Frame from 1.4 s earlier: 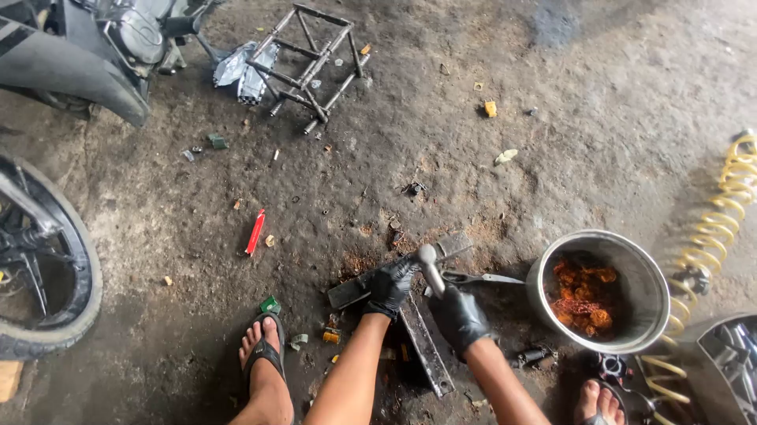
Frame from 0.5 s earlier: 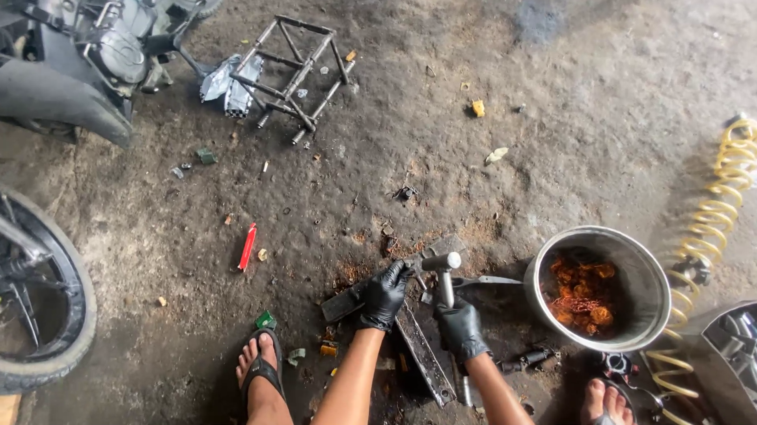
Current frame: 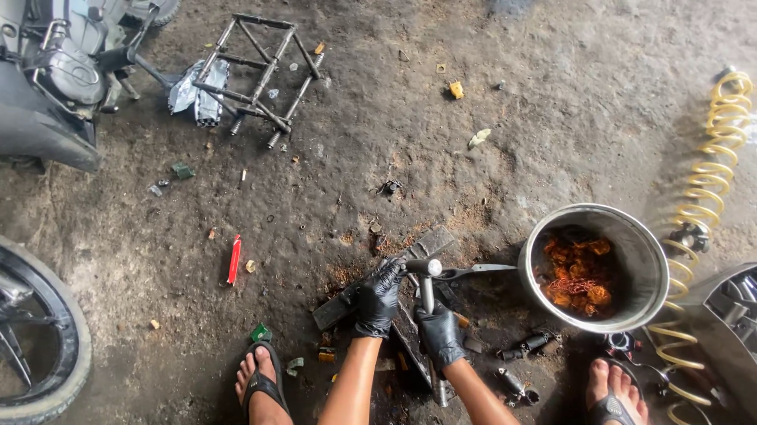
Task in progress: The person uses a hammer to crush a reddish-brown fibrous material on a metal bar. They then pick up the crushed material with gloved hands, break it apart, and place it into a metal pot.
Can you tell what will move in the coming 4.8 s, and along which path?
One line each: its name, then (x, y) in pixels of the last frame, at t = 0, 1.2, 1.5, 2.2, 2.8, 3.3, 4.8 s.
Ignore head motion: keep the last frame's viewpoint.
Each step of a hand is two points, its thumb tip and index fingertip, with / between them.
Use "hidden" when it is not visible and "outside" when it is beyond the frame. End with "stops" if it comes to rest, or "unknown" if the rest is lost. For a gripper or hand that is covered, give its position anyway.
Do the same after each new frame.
steel hammer: (428, 300) (449, 269) stops
small part with reddish-brown copper winding: (401, 267) (411, 276) (424, 270) (422, 270) (421, 269) (421, 275) (413, 276)
left hand: (399, 272)/(401, 261) (406, 276)/(403, 264) (426, 272)/(427, 258) (420, 269)/(427, 262) (408, 260)/(414, 259) (428, 276)/(427, 270) (414, 287)/(410, 273)
right hand: (416, 306)/(416, 310) (425, 279)/(423, 274) (431, 274)/(430, 268) (423, 275)/(424, 272) (423, 279)/(428, 262) (409, 288)/(406, 272) (420, 277)/(416, 269)

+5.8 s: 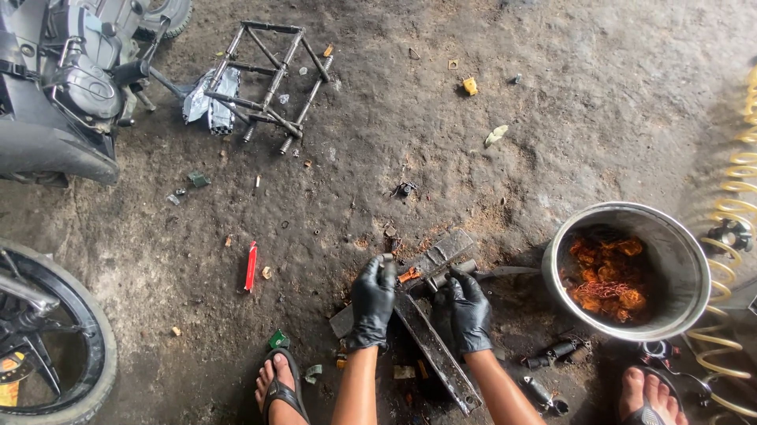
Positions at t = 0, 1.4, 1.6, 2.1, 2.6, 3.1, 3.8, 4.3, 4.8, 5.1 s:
steel hammer: (462, 283) (455, 290) (456, 292) (460, 296) (464, 287) (433, 287) (433, 293) (434, 289) (437, 285) (427, 290)
left hand: (393, 263)/(390, 260) (403, 274)/(404, 263) (404, 274)/(405, 262) (405, 274)/(405, 262) (403, 274)/(403, 262) (403, 276)/(407, 265) (397, 281)/(406, 266) (399, 277)/(406, 266) (411, 277)/(411, 265) (414, 281)/(413, 269)
right hand: (451, 282)/(452, 272) (450, 293)/(453, 286) (457, 298)/(459, 289) (466, 310)/(464, 302) (457, 299)/(462, 292) (439, 303)/(435, 295) (438, 289)/(435, 295) (434, 307)/(435, 290) (430, 301)/(433, 290) (431, 309)/(435, 299)

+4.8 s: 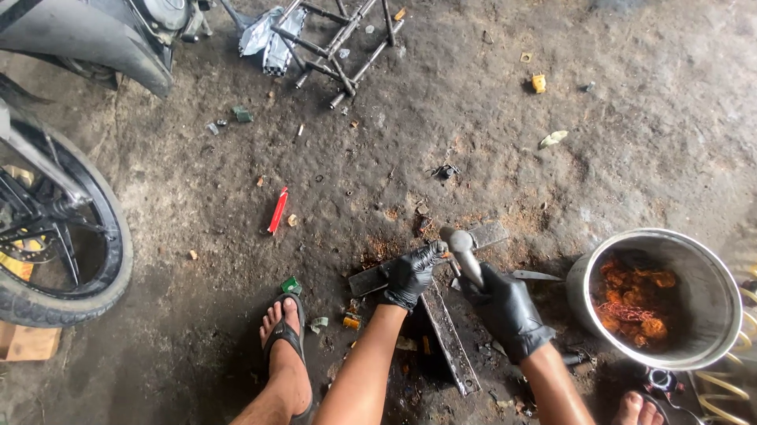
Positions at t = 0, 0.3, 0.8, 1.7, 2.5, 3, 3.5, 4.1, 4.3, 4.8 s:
steel hammer: (471, 269) (457, 272) (463, 268) (460, 270) (467, 282) (472, 284) (472, 284) (472, 273) (456, 273) (457, 276)
right hand: (462, 283)/(465, 273) (458, 292)/(462, 283) (458, 282)/(465, 274) (454, 284)/(460, 275) (456, 280)/(454, 294) (462, 282)/(456, 293) (461, 284)/(455, 296) (462, 280)/(463, 271) (468, 274)/(458, 274) (450, 288)/(459, 285)

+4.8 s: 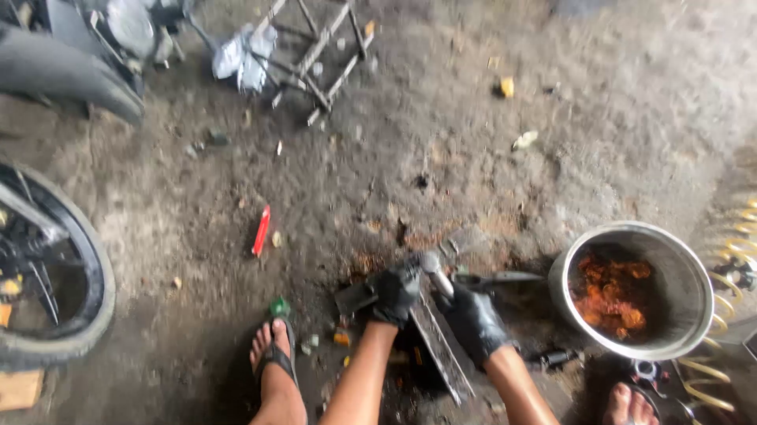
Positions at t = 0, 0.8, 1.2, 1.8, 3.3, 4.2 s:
steel hammer: (444, 284) (460, 289) (465, 285) (444, 284) (443, 280) (447, 271)
right hand: (437, 297)/(446, 293) (447, 293)/(448, 300) (453, 284)/(450, 297) (434, 296)/(438, 287) (438, 293)/(443, 291) (437, 286)/(441, 290)

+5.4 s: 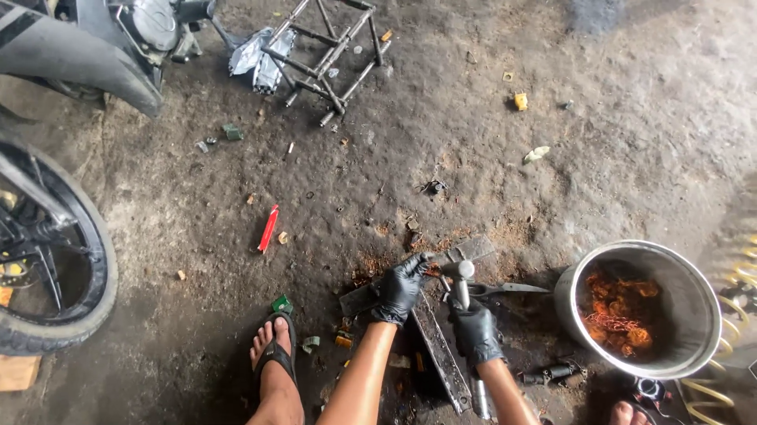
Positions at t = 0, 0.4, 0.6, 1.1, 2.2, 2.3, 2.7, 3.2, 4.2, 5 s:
steel hammer: (462, 297) (469, 292) (476, 289) (452, 291) (461, 288) (466, 289) (461, 295) (480, 283) (451, 283) (480, 278)
right hand: (451, 298)/(450, 306) (455, 292)/(454, 308) (463, 288)/(460, 300) (444, 306)/(447, 301) (446, 293)/(449, 300) (452, 291)/(451, 297) (451, 298)/(450, 307) (467, 286)/(466, 291) (441, 292)/(443, 282) (463, 285)/(463, 285)

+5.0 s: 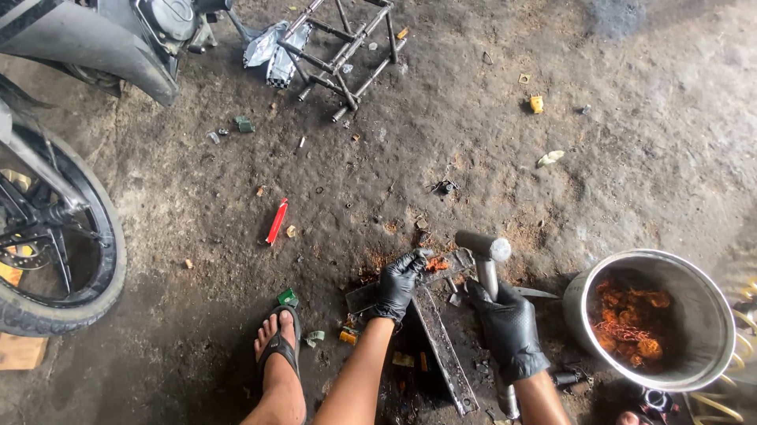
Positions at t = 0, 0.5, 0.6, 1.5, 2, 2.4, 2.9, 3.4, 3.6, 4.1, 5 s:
steel hammer: (488, 281) (477, 282) (473, 283) (452, 278) (450, 255) (443, 257) (449, 258) (446, 271) (442, 257) (457, 253) (465, 287)
right hand: (471, 287)/(471, 287) (463, 291)/(464, 291) (460, 291)/(464, 291) (456, 280)/(452, 278) (454, 258)/(446, 256) (449, 259)/(443, 258) (440, 270)/(442, 264) (442, 286)/(447, 289) (445, 263)/(440, 269) (446, 263)/(448, 263) (456, 291)/(455, 309)

